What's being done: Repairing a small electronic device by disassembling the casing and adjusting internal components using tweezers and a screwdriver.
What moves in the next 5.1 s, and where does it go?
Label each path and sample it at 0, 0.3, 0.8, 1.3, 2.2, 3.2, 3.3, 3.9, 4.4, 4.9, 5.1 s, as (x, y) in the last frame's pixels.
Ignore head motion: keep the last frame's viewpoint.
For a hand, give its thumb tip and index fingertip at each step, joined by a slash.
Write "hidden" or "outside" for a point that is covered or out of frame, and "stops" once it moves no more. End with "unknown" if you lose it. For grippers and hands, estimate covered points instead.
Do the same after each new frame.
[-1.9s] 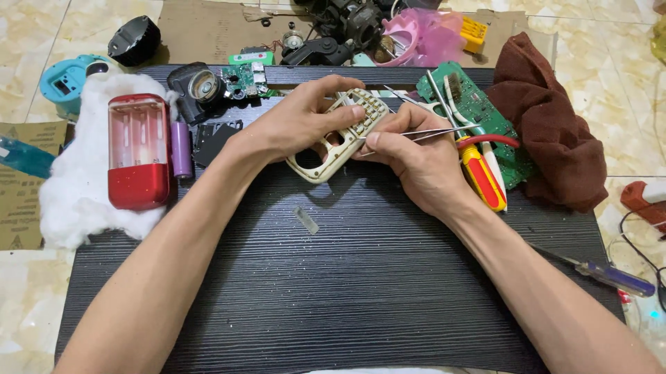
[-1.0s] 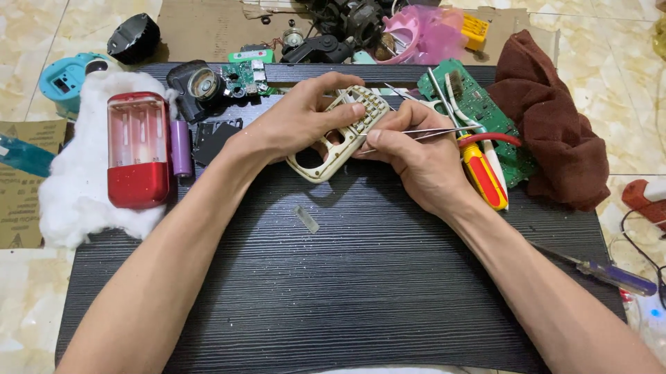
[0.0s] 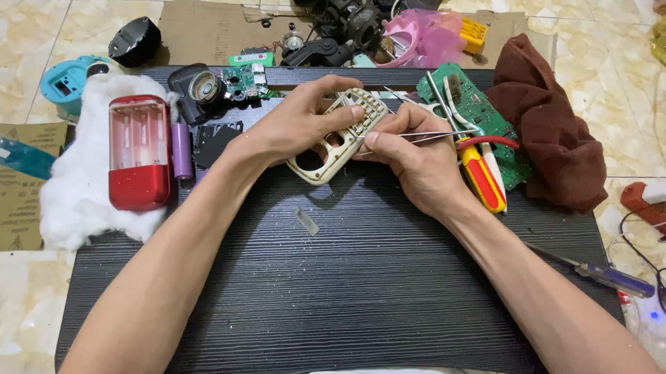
left hand: (358, 112)/(357, 88) (357, 111)/(354, 88) (356, 97)/(342, 69) (352, 96)/(326, 70) (345, 99)/(311, 75) (342, 103)/(309, 78) (342, 103)/(309, 77) (345, 103)/(311, 77) (341, 100)/(310, 75) (341, 100)/(308, 76) (352, 99)/(320, 74)
right hand: (366, 137)/(383, 138) (365, 137)/(382, 138) (375, 130)/(392, 131) (377, 124)/(392, 130) (376, 126)/(387, 133) (372, 126)/(384, 134) (371, 127)/(384, 134) (371, 125)/(384, 134) (370, 128)/(382, 134) (372, 129)/(383, 134) (378, 122)/(389, 130)

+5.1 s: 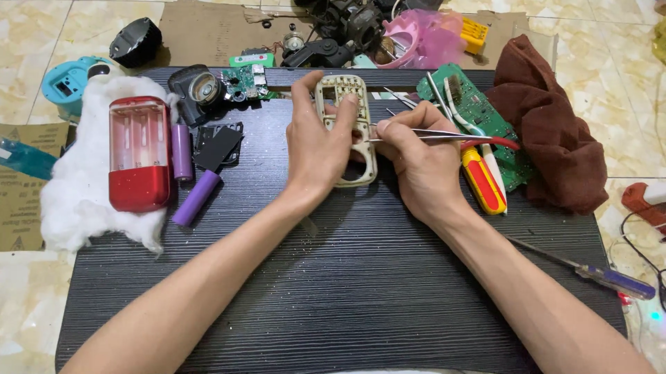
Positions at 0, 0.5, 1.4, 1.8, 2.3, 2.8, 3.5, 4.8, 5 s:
left hand: (353, 98)/(321, 74) (363, 99)/(347, 74) (360, 98)/(342, 73) stops
right hand: (379, 122)/(390, 130) (378, 133)/(399, 137) (377, 130)/(397, 137) (377, 133)/(399, 138) (377, 134)/(399, 141) (378, 131)/(400, 136) stops

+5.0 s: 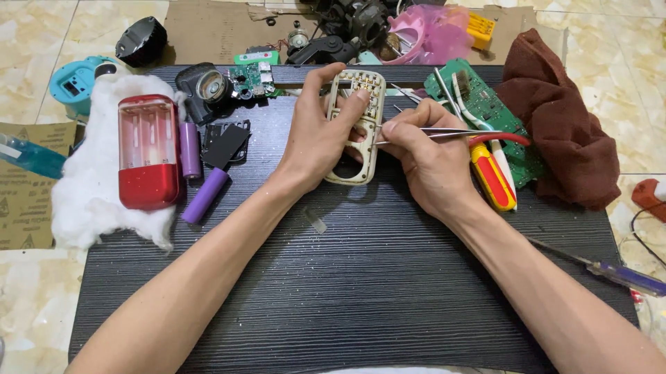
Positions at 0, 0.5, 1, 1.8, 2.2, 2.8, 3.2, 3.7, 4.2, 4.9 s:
metal tweezers: (438, 133) (438, 135) (438, 136) (438, 135) (439, 138) (440, 133) (438, 134) (435, 139) (425, 145) (420, 144)
left hand: (365, 92)/(347, 68) (364, 91)/(345, 67) (364, 91)/(345, 67) (365, 92)/(347, 69) (366, 91)/(347, 66) (366, 92)/(347, 67) (362, 88)/(344, 68) (366, 88)/(345, 63) (377, 91)/(364, 64) (376, 96)/(361, 70)
right hand: (386, 127)/(408, 132) (386, 133)/(412, 138) (385, 135)/(406, 138) (386, 133)/(411, 136) (385, 138)/(410, 141) (388, 133)/(412, 138) (387, 134)/(411, 139) (379, 142)/(403, 145) (372, 147)/(394, 151) (366, 151)/(383, 151)

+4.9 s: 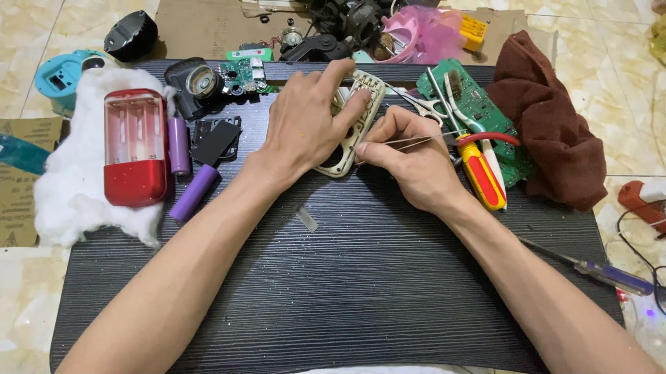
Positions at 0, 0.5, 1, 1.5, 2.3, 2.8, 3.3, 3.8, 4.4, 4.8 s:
cream plastic device faceplate: (348, 124) (345, 124) (345, 124) (345, 125) (344, 124) (343, 123) (344, 124) (326, 96) (321, 94) (320, 100)
metal tweezers: (410, 142) (409, 144) (407, 142) (410, 135) (409, 134) (408, 138) (405, 142) (417, 136) (422, 138) (429, 136)
left hand: (367, 93)/(352, 68) (360, 86)/(347, 71) (361, 86)/(348, 75) (362, 86)/(348, 72) (361, 86)/(348, 72) (360, 84)/(347, 72) (360, 84)/(347, 73) (323, 50)/(316, 60) (280, 45)/(349, 58) (297, 54)/(333, 64)
right hand: (356, 148)/(373, 149) (354, 148)/(371, 149) (354, 145)/(369, 149) (354, 141)/(371, 145) (352, 144)/(369, 146) (351, 147)/(367, 150) (348, 154)/(364, 154) (366, 139)/(382, 139) (371, 131)/(391, 135) (381, 127)/(400, 132)

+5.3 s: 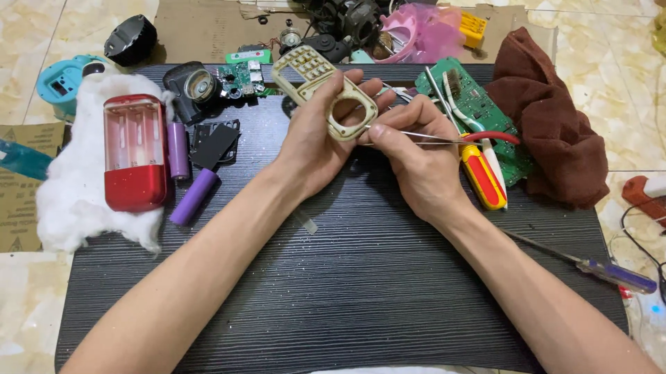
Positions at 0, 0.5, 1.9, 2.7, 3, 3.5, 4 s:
cream plastic device faceplate: (325, 92) (325, 99) (341, 131) (344, 121) stops
metal tweezers: (421, 139) (420, 146) (432, 129) stops
left hand: (338, 73)/(359, 78) (335, 77)/(357, 83) (378, 155)/(366, 109) (360, 122)/(357, 96) stops
right hand: (373, 130)/(389, 133) (365, 130)/(384, 135) (381, 124)/(397, 128) (386, 120)/(400, 126) stops

